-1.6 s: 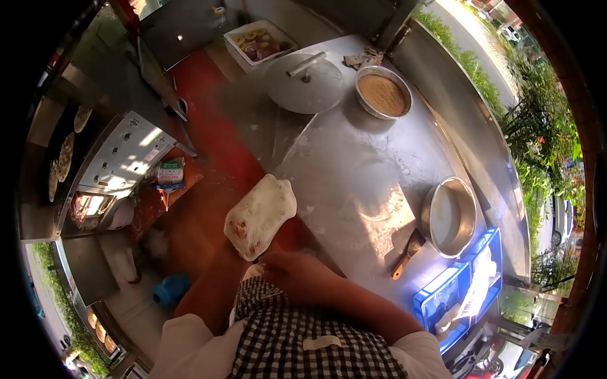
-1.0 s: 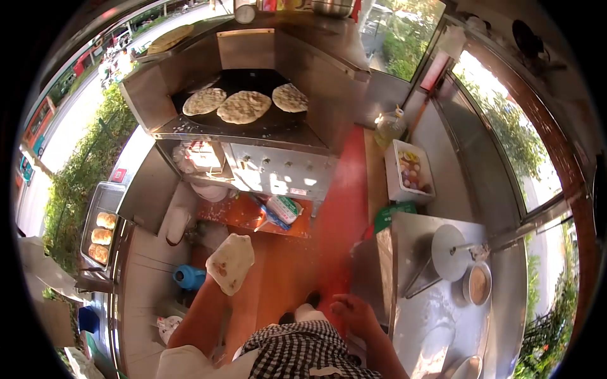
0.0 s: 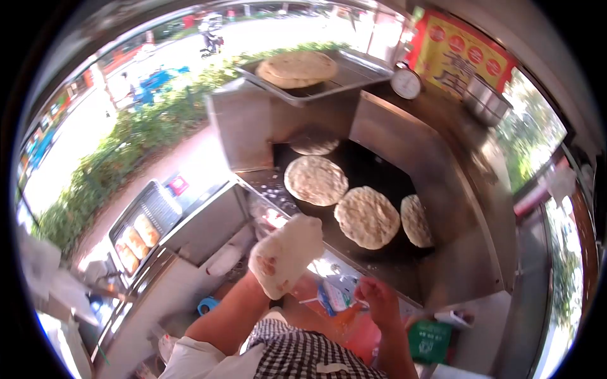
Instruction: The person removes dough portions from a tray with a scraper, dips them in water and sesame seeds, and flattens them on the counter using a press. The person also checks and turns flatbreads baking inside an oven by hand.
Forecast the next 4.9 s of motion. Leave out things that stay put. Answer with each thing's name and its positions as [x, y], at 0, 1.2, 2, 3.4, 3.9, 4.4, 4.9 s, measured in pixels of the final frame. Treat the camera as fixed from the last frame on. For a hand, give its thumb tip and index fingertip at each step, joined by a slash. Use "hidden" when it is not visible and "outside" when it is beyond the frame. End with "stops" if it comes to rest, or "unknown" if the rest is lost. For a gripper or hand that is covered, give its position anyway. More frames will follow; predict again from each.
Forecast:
raw flatbread dough: [285, 254] [280, 183] [258, 174] [260, 165] [263, 167] [265, 172] [264, 175]
round flatbread with brown spot: [316, 180] [316, 180] [321, 184] [327, 199] [334, 196] [337, 178] [337, 178]
round pale flatbread: [367, 217] [373, 214] [391, 216] stops
left hand: [301, 248]/[317, 232] [274, 166]/[291, 163] [252, 159]/[268, 157] [256, 149]/[275, 151] [262, 151]/[277, 152] [266, 158]/[280, 156] [263, 159]/[277, 158]
right hand: [361, 287]/[359, 280] [359, 213]/[366, 203] [305, 207]/[316, 197] [325, 200]/[334, 202] [330, 195]/[335, 199] [335, 182]/[339, 182] [334, 179]/[337, 175]

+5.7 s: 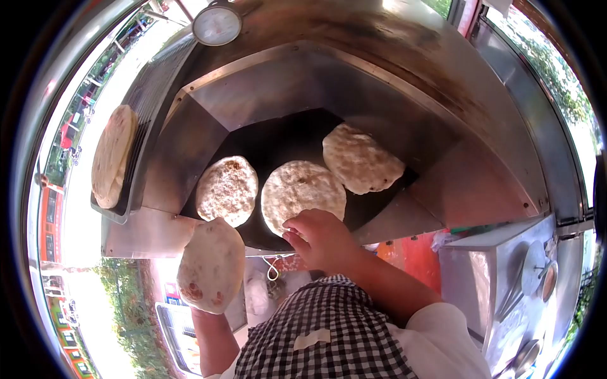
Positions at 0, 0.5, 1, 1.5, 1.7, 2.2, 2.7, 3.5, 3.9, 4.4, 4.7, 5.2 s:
raw flatbread dough: [211, 264] [202, 277] [194, 287] [195, 270] [194, 275] [195, 275] [203, 216] [240, 204] [244, 202] [242, 202] [243, 204] [246, 206]
round blistered flatbread: [227, 190] [227, 190] [216, 174] [205, 170] [206, 170] [198, 173] [188, 176] stops
round flatbread with brown spot: [303, 197] [284, 178] stops
left hand: [193, 254]/[201, 233] [186, 272]/[194, 252] [183, 277]/[191, 258] [183, 261]/[196, 241] [182, 267]/[194, 245] [184, 265]/[197, 242] [188, 211]/[203, 187] [252, 199]/[246, 182] [260, 191]/[246, 169] [271, 215]/[267, 191] [280, 213]/[272, 184] [279, 241]/[270, 209]
right hand: [286, 238]/[289, 228] [243, 244]/[236, 224] [211, 215]/[214, 191] [228, 209]/[227, 191] [222, 198]/[227, 180] [235, 219]/[237, 217] [315, 221]/[325, 224] [327, 231]/[332, 227] [319, 236]/[324, 229] [319, 243]/[324, 236] [310, 247]/[313, 240] [309, 249]/[313, 242]

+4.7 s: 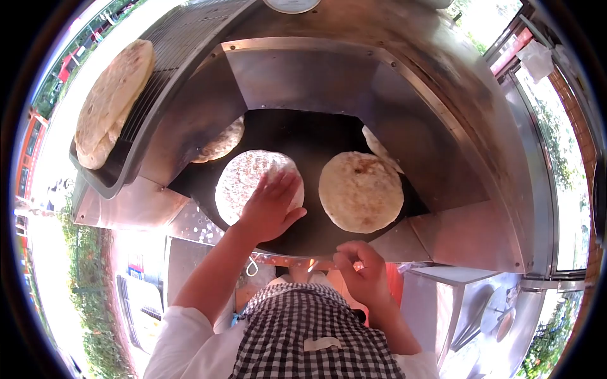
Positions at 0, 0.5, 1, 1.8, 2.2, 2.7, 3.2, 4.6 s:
raw flatbread dough: [259, 189] [264, 194] [264, 196] [274, 199] [276, 201] [280, 202] [279, 201] [309, 205]
left hand: [300, 210]/[300, 176] [294, 241]/[293, 204] [312, 209]/[307, 172] [304, 193]/[300, 162] [312, 206]/[316, 174] [293, 192]/[289, 160] [275, 261]/[279, 230] [310, 196]/[305, 158]
right hand: [335, 257]/[339, 250] [336, 259]/[340, 252] [329, 264]/[332, 256] [324, 261]/[327, 254] [320, 245]/[326, 237] [299, 205]/[307, 178] [305, 239]/[315, 208] [308, 263]/[323, 232]

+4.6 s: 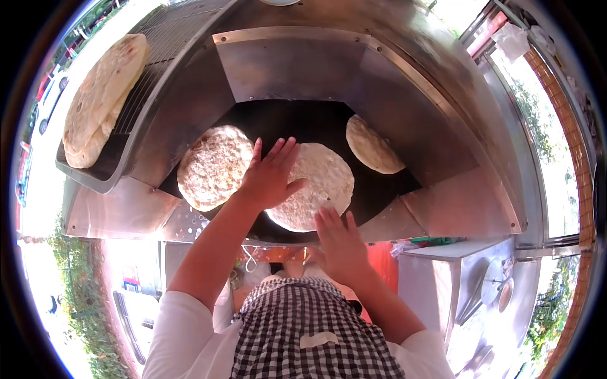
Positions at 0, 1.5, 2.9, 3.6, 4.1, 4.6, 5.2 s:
raw flatbread dough: [308, 187] [340, 178] [360, 176] stops
round blistered flatbread: [215, 168] [215, 168] [215, 168] [256, 187] [258, 189] [272, 195] [282, 197]
left hand: [304, 182]/[296, 145] [347, 219]/[350, 189] [316, 219]/[311, 180] [252, 191]/[241, 165] [263, 199]/[252, 169] [267, 215]/[283, 184] [275, 199]/[279, 172]
right hand: [310, 248]/[321, 216] [355, 224]/[371, 201] [341, 240]/[357, 210] [357, 241]/[367, 217] [343, 244]/[349, 220] [346, 248]/[355, 227] [342, 251]/[352, 231]

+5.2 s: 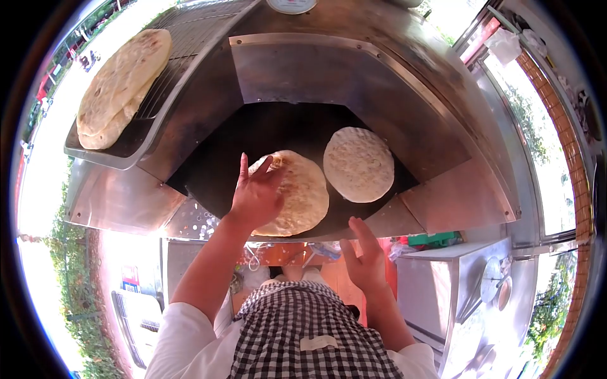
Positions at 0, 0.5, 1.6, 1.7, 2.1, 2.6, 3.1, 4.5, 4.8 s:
round blistered flatbread: [285, 193] [305, 192] stops
left hand: [279, 194]/[283, 168] [248, 197]/[246, 187] [304, 242]/[302, 218] [309, 250]/[307, 224] [321, 270]/[318, 250] [339, 331]/[340, 316] outside outside [348, 340]/[350, 329]
right hand: [343, 242]/[352, 223] [347, 247]/[356, 229] [384, 264]/[392, 246] [390, 268]/[397, 249] [401, 283]/[410, 264] [378, 331]/[387, 316] [407, 339]/[416, 327] [415, 348]/[423, 339] [423, 352]/[431, 343]

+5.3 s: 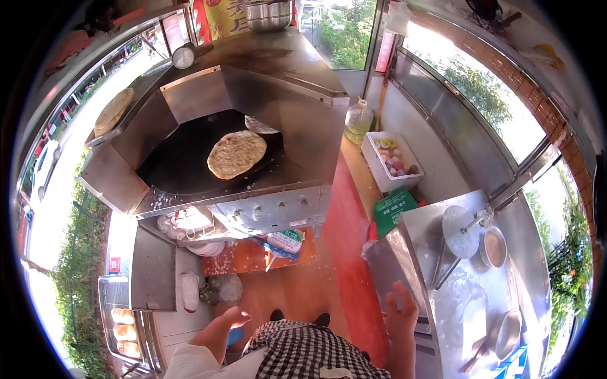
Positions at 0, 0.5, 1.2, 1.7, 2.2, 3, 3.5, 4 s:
wooden-handled metal scraper: [476, 355] [476, 355] [476, 355] [476, 355] [478, 355] [497, 350] [502, 358] outside
left hand: [250, 318]/[248, 317] [263, 316]/[262, 318] [311, 297]/[312, 296] [382, 308]/[381, 307] [464, 328]/[463, 323] [498, 340]/[499, 335] [506, 347]/[508, 342] outside
right hand: [390, 296]/[397, 285] [411, 303]/[420, 290] [437, 355]/[446, 350] [479, 370]/[483, 367] [475, 365]/[478, 366] [505, 356]/[505, 354] [508, 370]/[510, 366] outside

